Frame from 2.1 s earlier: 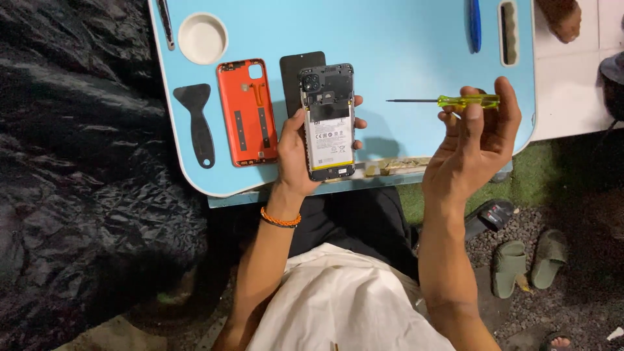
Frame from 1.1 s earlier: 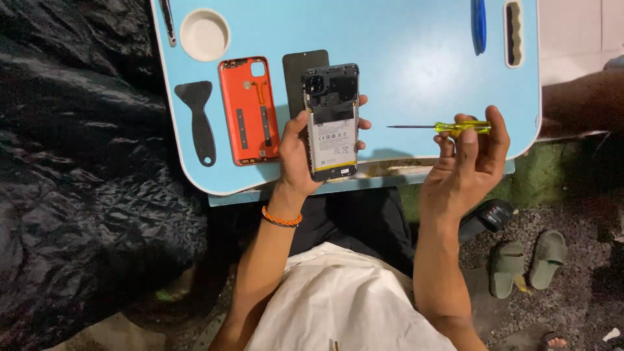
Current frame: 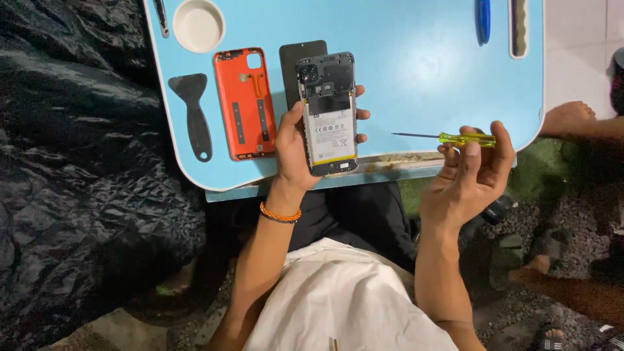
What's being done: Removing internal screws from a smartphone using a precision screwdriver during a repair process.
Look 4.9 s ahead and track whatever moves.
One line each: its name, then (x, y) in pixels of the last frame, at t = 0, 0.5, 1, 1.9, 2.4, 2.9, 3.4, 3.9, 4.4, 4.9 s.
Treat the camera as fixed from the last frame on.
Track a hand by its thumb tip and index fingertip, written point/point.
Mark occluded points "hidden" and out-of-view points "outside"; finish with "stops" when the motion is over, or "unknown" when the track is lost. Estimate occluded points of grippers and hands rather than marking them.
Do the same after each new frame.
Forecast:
yellow-handled precision screwdriver: (446, 138) (433, 163) (418, 176) (378, 188) (371, 187) (361, 189) (358, 188) stops
right hand: (479, 147)/(502, 128) (461, 173)/(478, 155) (444, 187)/(462, 169) (399, 198)/(410, 192) (392, 198)/(399, 192) (379, 200)/(379, 199) (358, 199)/(387, 201) (382, 201)/(371, 188) (367, 196)/(362, 194) (363, 195)/(363, 194)

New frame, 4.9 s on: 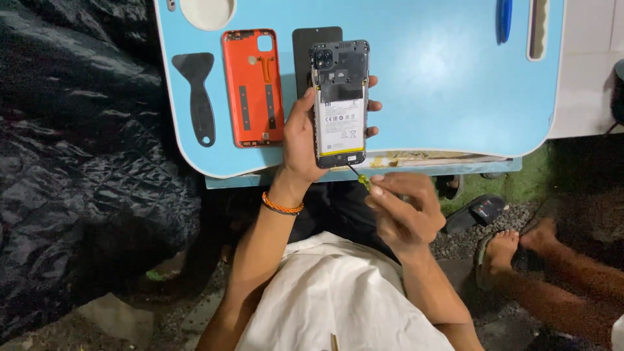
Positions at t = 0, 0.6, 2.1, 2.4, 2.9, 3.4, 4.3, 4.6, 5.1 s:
left hand: (313, 90)/(360, 70) (313, 91)/(348, 65) stops
right hand: (373, 191)/(375, 190) (367, 194)/(376, 187) (370, 202)/(371, 197) (379, 209)/(374, 194) (379, 207)/(374, 192) (368, 188)/(368, 187) (370, 191)/(375, 177) (367, 191)/(374, 178) (372, 195)/(368, 176)

